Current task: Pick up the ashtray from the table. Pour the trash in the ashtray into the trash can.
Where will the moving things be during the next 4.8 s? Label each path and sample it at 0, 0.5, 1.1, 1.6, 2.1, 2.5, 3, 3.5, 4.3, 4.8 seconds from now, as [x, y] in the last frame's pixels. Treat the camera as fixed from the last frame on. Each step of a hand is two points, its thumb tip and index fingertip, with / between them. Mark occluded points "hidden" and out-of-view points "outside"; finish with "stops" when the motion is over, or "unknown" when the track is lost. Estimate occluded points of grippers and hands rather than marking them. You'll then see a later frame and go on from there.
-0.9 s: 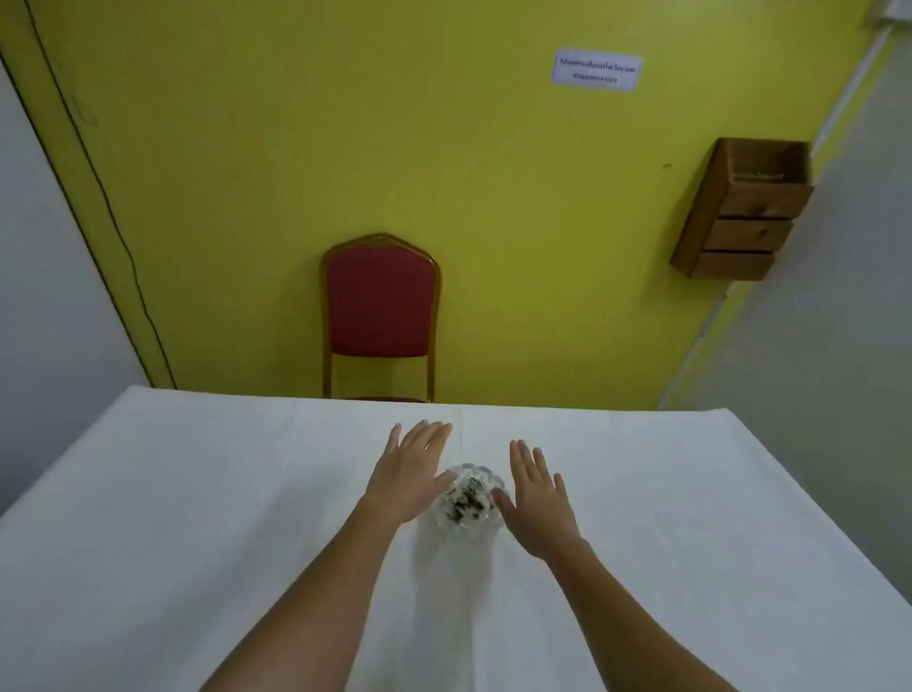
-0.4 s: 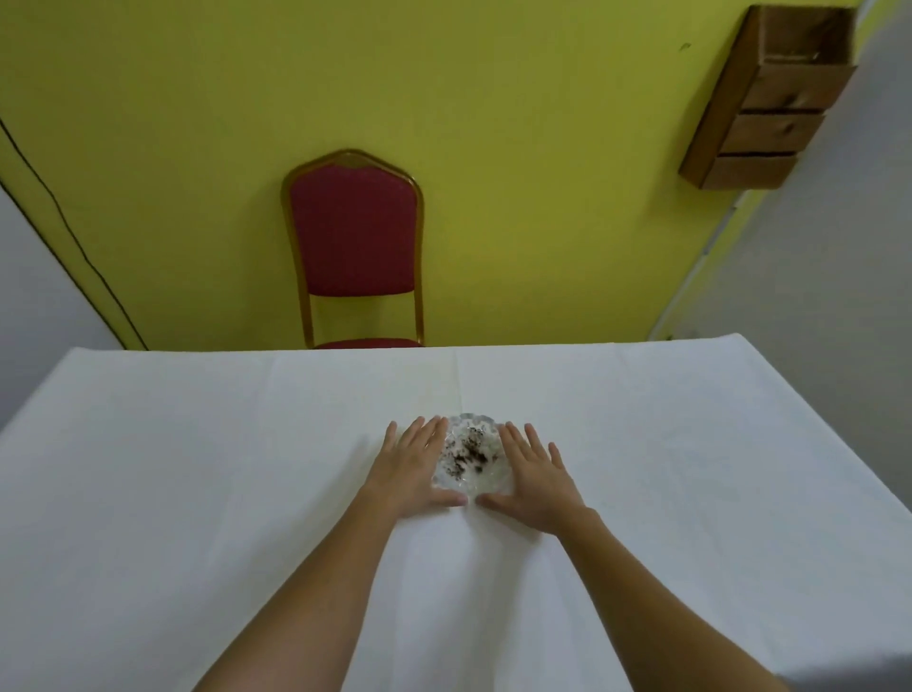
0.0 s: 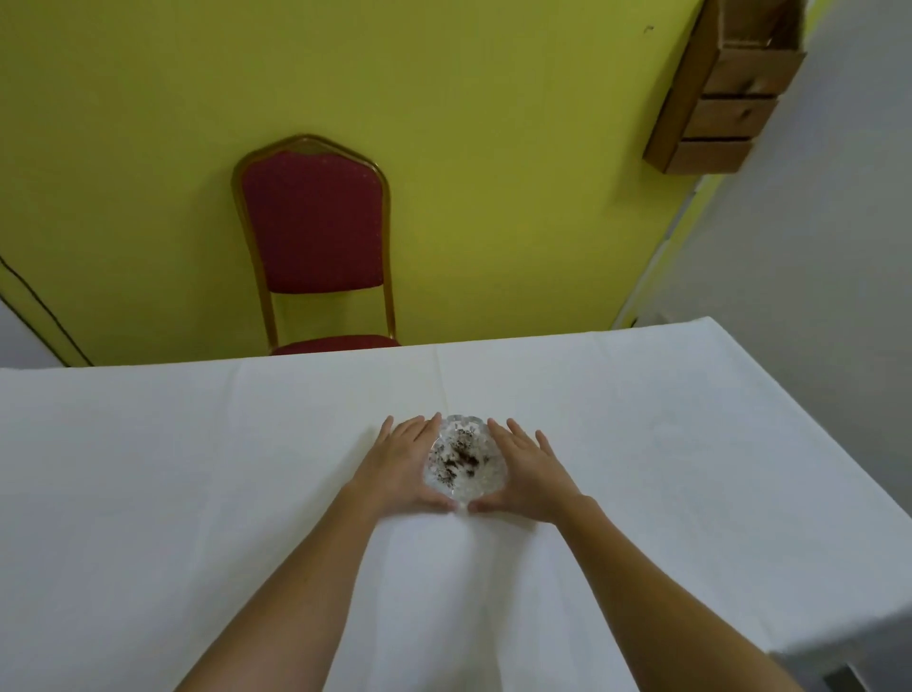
clear glass ashtray: [465, 459] [576, 400] outside outside outside outside outside outside outside outside
left hand: [462, 505]/[439, 408] [562, 448]/[554, 339] outside outside outside outside outside outside outside outside
right hand: [465, 505]/[490, 415] [569, 451]/[603, 355] outside outside outside outside outside outside outside outside

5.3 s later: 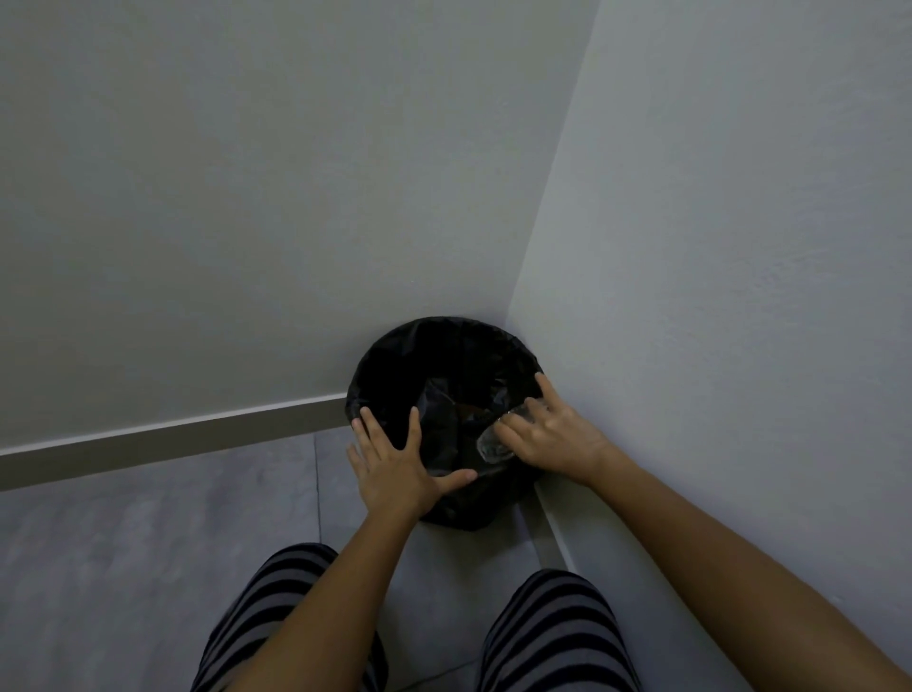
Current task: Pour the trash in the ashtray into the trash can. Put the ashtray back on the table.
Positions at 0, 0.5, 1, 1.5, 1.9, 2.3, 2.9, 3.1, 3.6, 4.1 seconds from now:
clear glass ashtray: [497, 441] [495, 449] [489, 458] [476, 358] [392, 112] hidden hidden hidden hidden hidden
left hand: [475, 469]/[410, 402] [476, 469]/[402, 400] [480, 468]/[402, 402] [471, 395]/[404, 352] [456, 176]/[282, 97] unknown
right hand: [524, 409]/[519, 416] [528, 413]/[518, 416] [523, 428]/[518, 428] [511, 345]/[493, 330] [402, 88]/[401, 92] unknown

